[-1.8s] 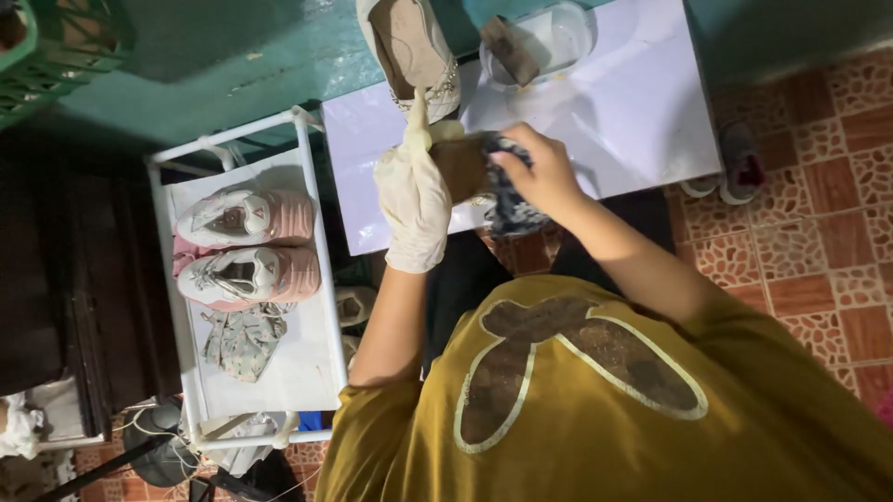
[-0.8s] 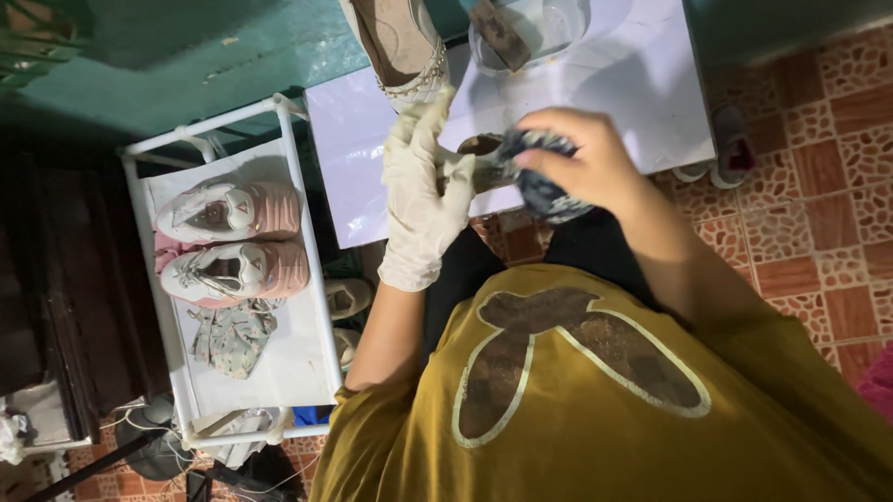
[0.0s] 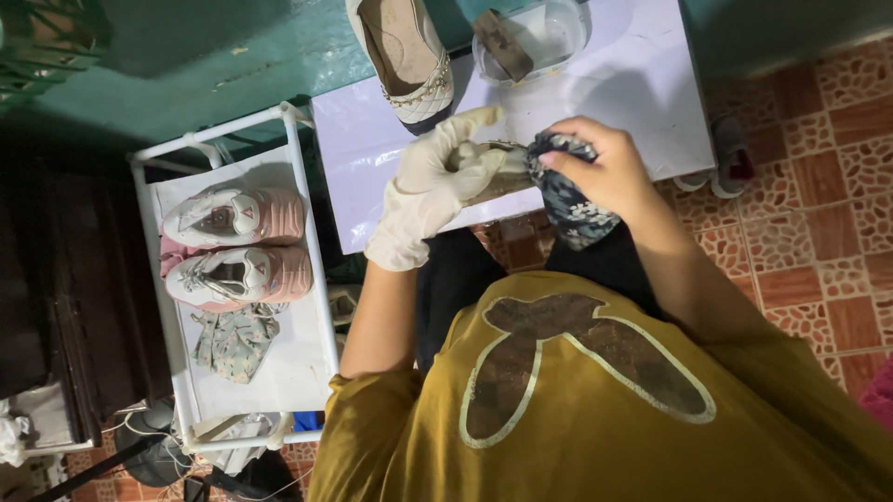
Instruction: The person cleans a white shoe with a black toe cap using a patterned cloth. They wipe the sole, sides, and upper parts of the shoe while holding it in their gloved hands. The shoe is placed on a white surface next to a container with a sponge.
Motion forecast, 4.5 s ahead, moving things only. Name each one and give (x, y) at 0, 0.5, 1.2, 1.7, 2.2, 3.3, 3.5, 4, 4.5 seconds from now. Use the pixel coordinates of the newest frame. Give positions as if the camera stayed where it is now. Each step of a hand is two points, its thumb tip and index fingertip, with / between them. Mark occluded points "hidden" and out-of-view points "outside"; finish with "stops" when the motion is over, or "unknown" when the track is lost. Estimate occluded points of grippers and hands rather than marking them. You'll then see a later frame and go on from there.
white flat shoe with black toe cap: (500, 167) (498, 166) (494, 184) (496, 169) (503, 192) (502, 167) (490, 170) (501, 147) (509, 164)
dark patterned cloth: (572, 195) (575, 189) (563, 181) (565, 209) (550, 219) (572, 198) (582, 204) (547, 181) (570, 228)
left hand: (498, 156)/(494, 117) (498, 127)/(502, 72) (511, 118)/(532, 109) (492, 100)/(513, 86) (516, 131)/(536, 105) (483, 102)/(465, 69) (431, 116)/(428, 121) (454, 115)/(475, 119) (548, 226)/(502, 104)
right hand: (545, 160)/(545, 134) (549, 161)/(547, 140) (546, 171)/(546, 143) (535, 171)/(538, 152) (531, 186)/(531, 161) (552, 155)/(552, 142) (573, 156)/(577, 142) (509, 207)/(543, 122) (529, 209)/(545, 187)

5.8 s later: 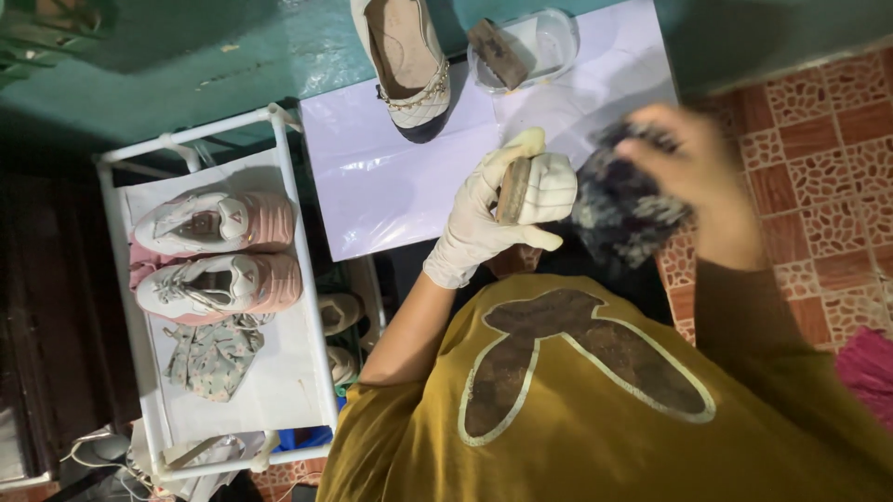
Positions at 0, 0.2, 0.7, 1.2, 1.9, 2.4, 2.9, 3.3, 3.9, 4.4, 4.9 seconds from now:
white flat shoe with black toe cap: (539, 190) (563, 203) (521, 204) (501, 221) (482, 195) (490, 174) (471, 192) (457, 188) (457, 186) (471, 182) (454, 180)
dark patterned cloth: (625, 198) (595, 152) (544, 173) (549, 198) (560, 195) (572, 192) (529, 186) (540, 177) (545, 193) (548, 209) (579, 179)
left hand: (560, 254)/(537, 149) (563, 259)/(543, 149) (528, 233)/(528, 169) (483, 241)/(505, 181) (437, 193)/(426, 151) (504, 198)/(463, 155) (470, 207)/(426, 193) (443, 195)/(392, 187) (446, 187)/(393, 184) (471, 182)/(414, 172) (448, 172)/(391, 165)
right hand: (620, 150)/(631, 124) (559, 180)/(569, 141) (560, 171)/(533, 156) (531, 181)/(518, 164) (538, 170)/(532, 153) (553, 163)/(551, 144) (531, 176)/(524, 166) (533, 157)/(523, 144) (539, 177)/(534, 161) (545, 185)/(540, 170) (552, 184)/(529, 176)

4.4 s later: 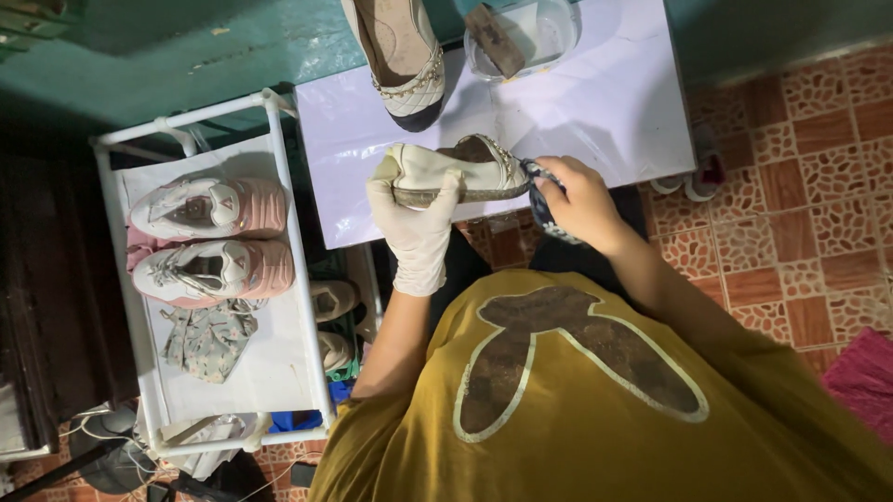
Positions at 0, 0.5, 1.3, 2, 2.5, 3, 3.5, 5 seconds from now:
white flat shoe with black toe cap: (459, 172) (442, 169) (451, 188) (465, 198) (461, 192) (444, 195) (476, 186) (481, 149)
dark patterned cloth: (541, 201) (572, 171) (538, 175) (541, 176) (530, 173) (522, 171) (545, 180) (557, 164)
left hand: (459, 172)/(400, 160) (436, 160)/(377, 152) (443, 214)/(385, 158) (442, 223)/(430, 198) (433, 226)/(421, 189) (409, 224)/(390, 199) (443, 217)/(438, 164) (448, 129)/(430, 88)
right hand: (539, 176)/(535, 160) (545, 176)/(521, 167) (536, 146)/(523, 127) (541, 151)/(528, 136) (531, 155)/(520, 136) (521, 154)/(514, 136) (534, 150)/(527, 127) (554, 125)/(558, 107)

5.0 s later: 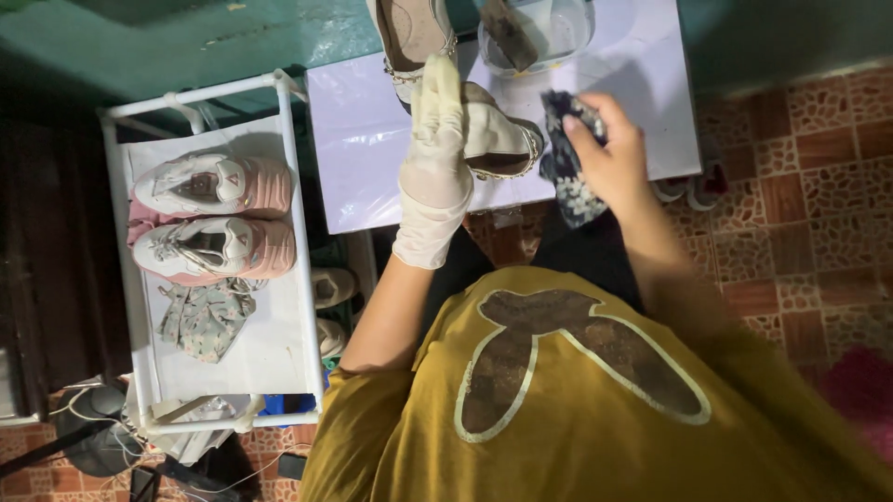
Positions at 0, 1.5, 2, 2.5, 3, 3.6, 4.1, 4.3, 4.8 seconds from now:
white flat shoe with black toe cap: (495, 139) (492, 150) (497, 149) (494, 149) (491, 152) (485, 161) (475, 147) (483, 149) (489, 148)
dark patterned cloth: (569, 160) (551, 147) (548, 154) (553, 155) (532, 148) (547, 173) (543, 165) (553, 148) (541, 157)
left hand: (462, 118)/(448, 75) (464, 122)/(464, 62) (488, 123)/(483, 70) (492, 129)/(479, 78) (500, 131)/(489, 76) (480, 123)/(468, 72) (458, 124)/(452, 77) (459, 122)/(456, 77) (430, 116)/(440, 94)
right hand: (569, 120)/(574, 103) (543, 118)/(531, 96) (543, 127)/(537, 103) (547, 128)/(543, 103) (533, 129)/(525, 109) (540, 148)/(529, 129) (545, 149)/(530, 134) (554, 131)/(539, 108) (539, 145)/(524, 125)

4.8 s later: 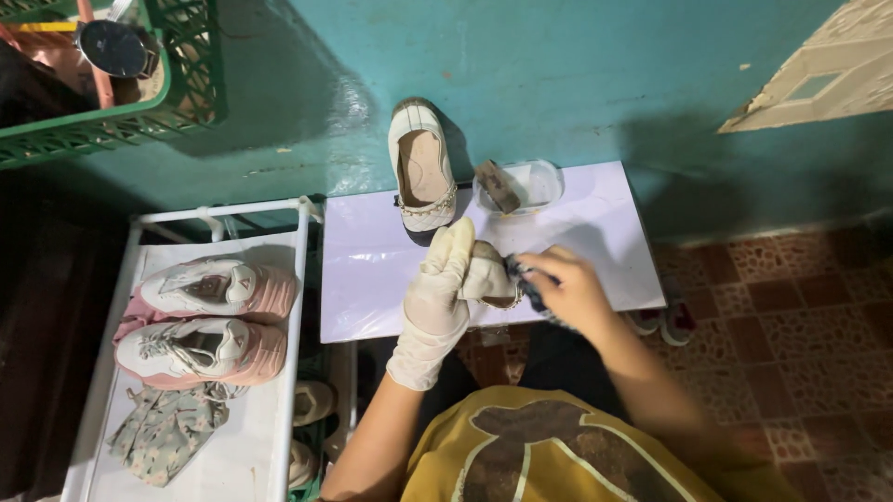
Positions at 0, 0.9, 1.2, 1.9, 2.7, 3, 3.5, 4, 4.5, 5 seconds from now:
white flat shoe with black toe cap: (488, 275) (478, 282) (488, 284) (495, 288) (490, 286) (482, 285) (464, 294) (457, 297) (466, 295) (504, 308)
dark patterned cloth: (529, 286) (528, 296) (551, 294) (530, 282) (552, 306) (540, 282) (540, 281) (528, 275) (554, 293) (535, 293)
left hand: (443, 247)/(452, 232) (465, 277)/(447, 244) (455, 293)/(447, 249) (462, 292)/(461, 250) (451, 290)/(454, 245) (446, 290)/(446, 245) (430, 263)/(398, 253) (411, 280)/(390, 285) (424, 280)/(402, 283) (488, 290)/(460, 281)
right hand: (526, 276)/(515, 260) (526, 281)/(513, 262) (556, 278)/(535, 268) (534, 276)/(521, 267) (540, 292)/(530, 278) (534, 270)/(526, 252) (537, 258)/(536, 239) (525, 256)/(525, 237) (539, 260)/(539, 251) (542, 291)/(527, 279)

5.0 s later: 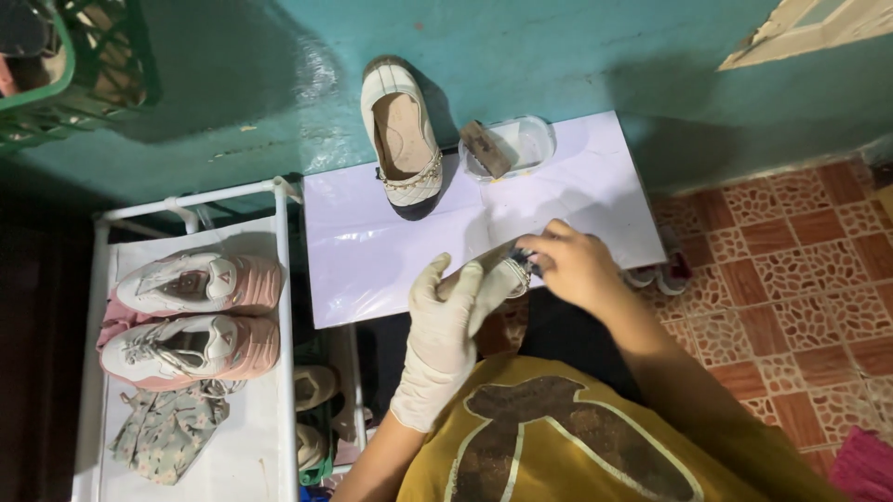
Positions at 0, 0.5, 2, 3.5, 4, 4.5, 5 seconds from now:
white flat shoe with black toe cap: (494, 280) (508, 272) (506, 270) (483, 265) (457, 264) (472, 262) (479, 255)
dark patterned cloth: (526, 259) (538, 244) (546, 245) (548, 256) (556, 256) (540, 282) (559, 267)
left hand: (476, 263)/(446, 254) (486, 251)/(459, 249) (498, 292)/(474, 246) (429, 236)/(409, 251) (428, 286)/(386, 253) (436, 288)/(403, 240) (428, 256)/(403, 242)
right hand: (534, 257)/(517, 246) (554, 248)/(540, 234) (551, 240)/(534, 228) (541, 228)/(534, 220) (542, 218)/(536, 208) (535, 236)/(532, 226) (547, 230)/(541, 215)

